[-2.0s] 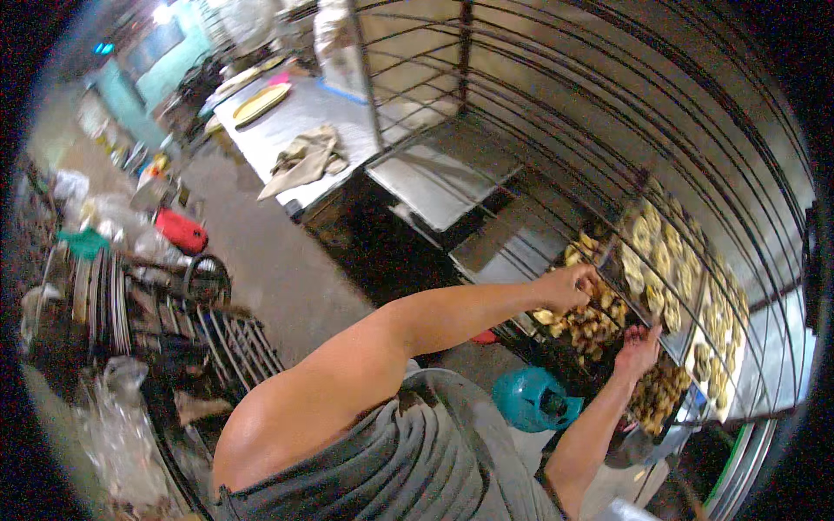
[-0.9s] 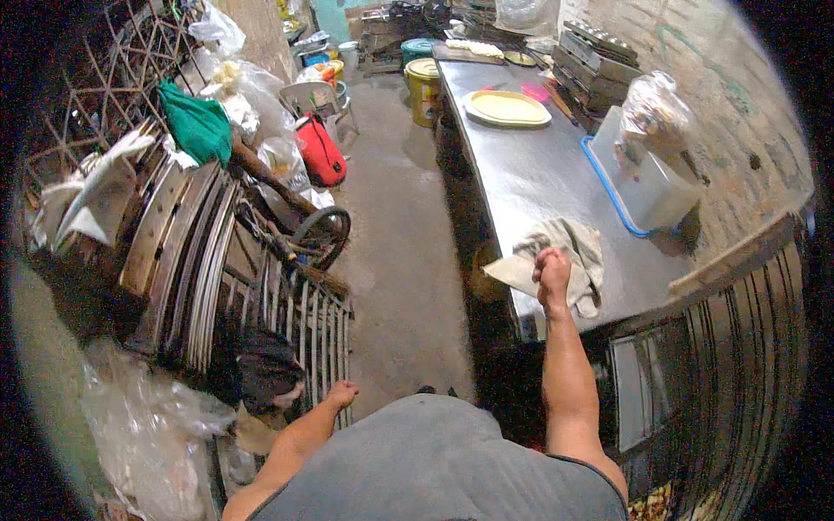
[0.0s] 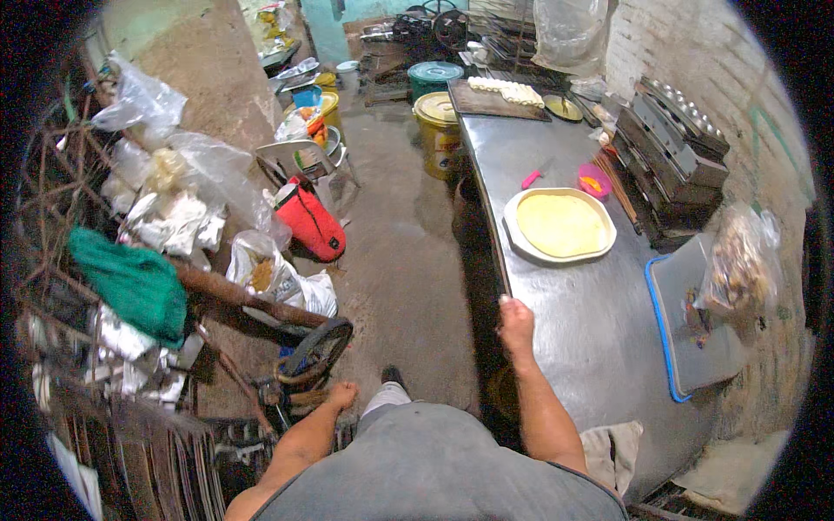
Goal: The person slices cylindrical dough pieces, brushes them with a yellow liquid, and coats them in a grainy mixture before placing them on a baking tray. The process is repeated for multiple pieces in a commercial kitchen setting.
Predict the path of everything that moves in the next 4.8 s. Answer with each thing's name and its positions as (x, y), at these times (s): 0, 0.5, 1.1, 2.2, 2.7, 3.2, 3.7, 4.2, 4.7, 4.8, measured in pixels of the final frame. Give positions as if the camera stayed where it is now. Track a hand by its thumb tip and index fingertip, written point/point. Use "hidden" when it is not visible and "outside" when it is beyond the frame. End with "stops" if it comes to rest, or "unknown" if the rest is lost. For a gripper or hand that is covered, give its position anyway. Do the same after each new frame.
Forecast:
empty metal baking tray: hidden hidden (491, 4) (491, 20) (458, 28) (510, 127) (532, 331) (558, 364) (584, 292) (584, 292)
left hand: (356, 391)/(351, 392) (344, 295)/(342, 295) (360, 205)/(358, 207) (375, 145)/(374, 149) (430, 106)/(433, 114) (469, 94)/(475, 107) (490, 146)/(495, 153) (512, 159)/(516, 165) (513, 173)/(516, 177) (514, 174)/(517, 177)
right hand: (503, 298)/(503, 315) (457, 221)/(469, 216) (461, 126)/(466, 126) (498, 27)/(492, 28) (475, 45)/(478, 46) (488, 164)/(509, 176) (461, 381)/(464, 385) (485, 385)/(485, 396) (536, 270)/(545, 278) (530, 208)/(544, 212)

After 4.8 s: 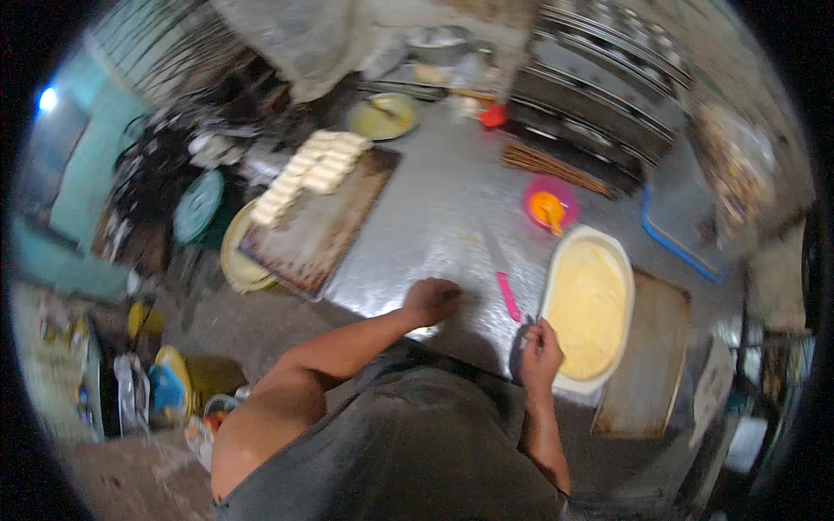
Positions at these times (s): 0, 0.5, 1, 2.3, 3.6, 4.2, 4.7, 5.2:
pink-handled knife: (500, 274) (501, 272) (511, 266) (419, 275) (490, 281) (490, 281) (490, 281) (500, 278)
filled dough roll: (263, 216) (264, 221) (297, 226) (411, 260) (434, 264) (427, 286) stops
left hand: (456, 301)/(456, 293) (270, 213)/(255, 217) (299, 226)/(287, 218) (418, 247)/(417, 248) (423, 264)/(433, 264) (417, 299)/(422, 281) (314, 214)/(305, 206) (285, 209)/(277, 203)
right hand: (536, 337)/(547, 320) (503, 298)/(508, 280) (504, 293)/(514, 284) (439, 324)/(434, 285) (442, 281)/(448, 263) (446, 293)/(460, 287) (477, 305)/(490, 287) (504, 308)/(510, 301)

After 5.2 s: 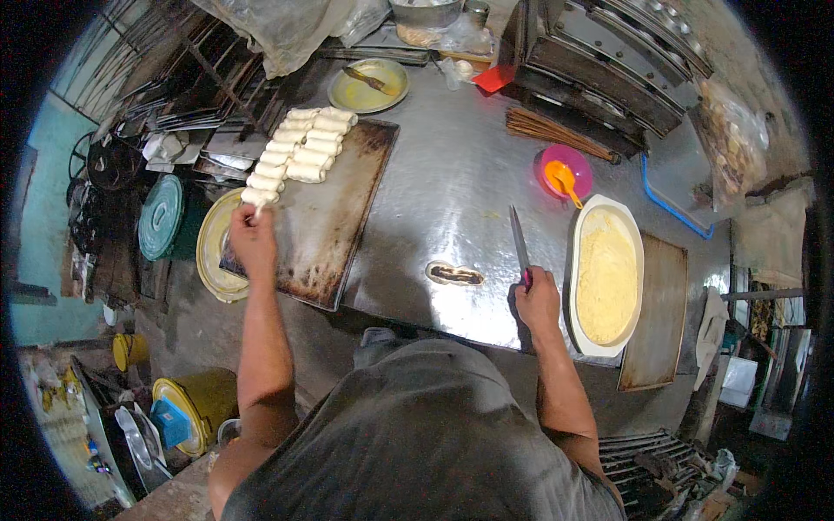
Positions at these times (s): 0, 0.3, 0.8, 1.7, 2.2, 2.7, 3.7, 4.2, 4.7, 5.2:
pink-handled knife: (521, 254) (521, 262) (478, 252) (478, 265) (522, 257) (521, 254) (520, 249) (514, 232) (520, 266) (514, 233)
filled dough roll: (258, 199) (451, 227) (453, 226) (453, 226) (458, 224) (459, 252) stops
filled dough roll: (265, 184) (265, 184) (265, 184) (265, 184) (265, 184) (265, 184) (263, 195) (373, 174) (512, 237) (494, 211)
left hand: (270, 208)/(259, 202) (446, 240)/(447, 230) (454, 212)/(453, 213) (449, 210)/(443, 205) (444, 219)/(447, 212) (442, 246)/(442, 242) (257, 190)/(244, 194) (371, 170)/(353, 157) (503, 230)/(501, 212) (482, 197)/(479, 185)
right hand: (526, 282)/(530, 275) (519, 283)/(525, 278) (492, 291)/(492, 253) (501, 301)/(495, 268) (470, 240)/(474, 218) (477, 241)/(477, 235) (529, 272)/(535, 259) (519, 243)/(528, 237) (537, 231)/(526, 234) (512, 253)/(521, 232)

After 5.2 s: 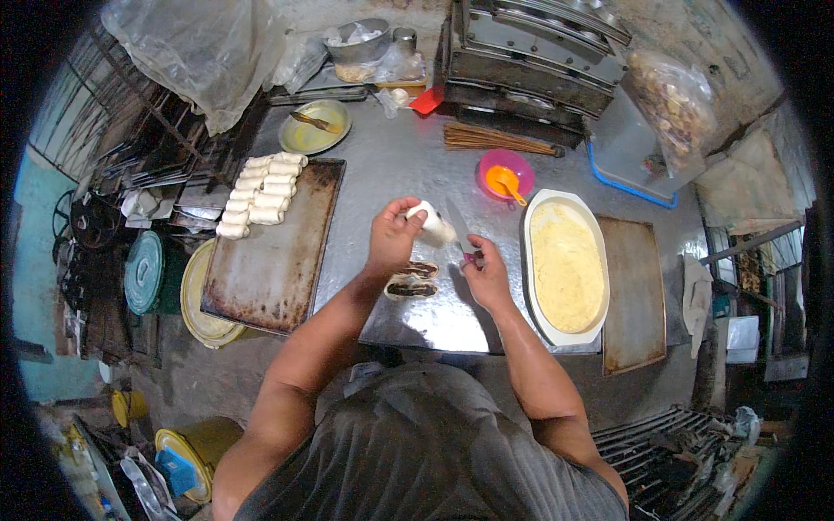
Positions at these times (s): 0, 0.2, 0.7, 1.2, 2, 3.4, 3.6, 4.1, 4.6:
pink-handled knife: (463, 241) (463, 242) (469, 268) (434, 256) (473, 250) hidden hidden (476, 264) (478, 250)
filled dough roll: (431, 223) (408, 221) (410, 241) (412, 240) (412, 237) (412, 244) stops
filled dough roll: (232, 231) (232, 231) (232, 231) (232, 231) (232, 231) (232, 231) (232, 231) (236, 231) (321, 196)
left hand: (423, 213)/(420, 202) (415, 231)/(413, 218) (413, 229)/(407, 231) (412, 228)/(405, 235) (413, 243)/(400, 228) (400, 251)/(403, 237) (396, 251)/(397, 233) (231, 227)/(221, 233) (313, 205)/(303, 186)
right hand: (464, 261)/(470, 239) (464, 268)/(470, 252) (478, 280)/(482, 273) (463, 286)/(451, 257) (488, 285)/(485, 263) (444, 252)/(440, 243) (454, 256)/(453, 240) (476, 280)/(484, 263) (482, 265)/(485, 262)

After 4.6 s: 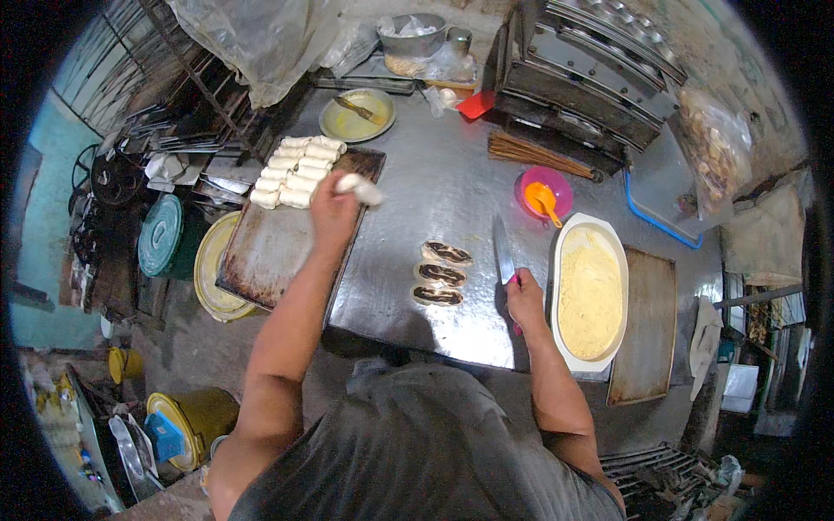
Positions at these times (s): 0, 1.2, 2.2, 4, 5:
pink-handled knife: (506, 263) (457, 235) hidden (501, 260) (501, 260)
yellow pastry brush: (547, 204) (547, 204) (547, 204) (546, 190) (508, 222)
filled dough roll: (360, 189) (449, 223) (448, 217) (452, 232) (452, 232)
left hand: (349, 196)/(341, 175) (448, 216)/(439, 215) (438, 206)/(441, 214) (415, 228)/(415, 228) (431, 231)/(430, 224)
right hand: (509, 279)/(512, 277) (483, 263)/(466, 233) (464, 235)/(461, 214) (552, 185)/(557, 188) (526, 220)/(521, 223)

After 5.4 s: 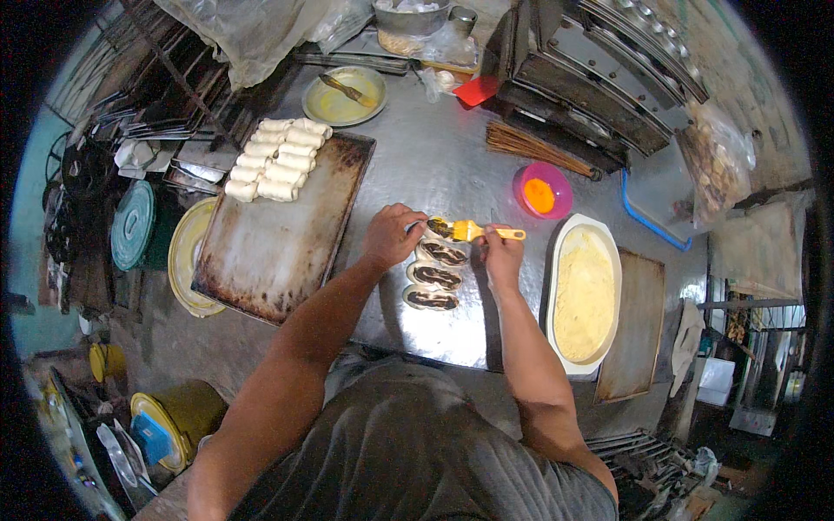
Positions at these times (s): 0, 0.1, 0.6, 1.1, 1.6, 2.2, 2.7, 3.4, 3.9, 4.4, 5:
yellow pastry brush: (480, 232) (496, 234) (554, 211) (577, 209) (463, 252) (538, 237) (568, 210) (490, 280) (474, 280) (474, 269) (557, 194)
left hand: (423, 226)/(423, 219) (423, 225)/(422, 218) (420, 223)/(418, 218) (420, 222)/(419, 216) (418, 236)/(423, 215) (414, 232)/(416, 215) (416, 229)/(418, 214) (404, 254)/(405, 233) (400, 250)/(402, 230) stops
right hand: (488, 228)/(486, 228) (497, 231)/(494, 231) (552, 211)/(548, 214) (585, 214)/(577, 211) (475, 247)/(473, 247) (543, 233)/(539, 236) (581, 212)/(574, 214) (487, 276)/(484, 275) (470, 279)/(469, 276) (477, 262)/(476, 263) (564, 191)/(564, 193)

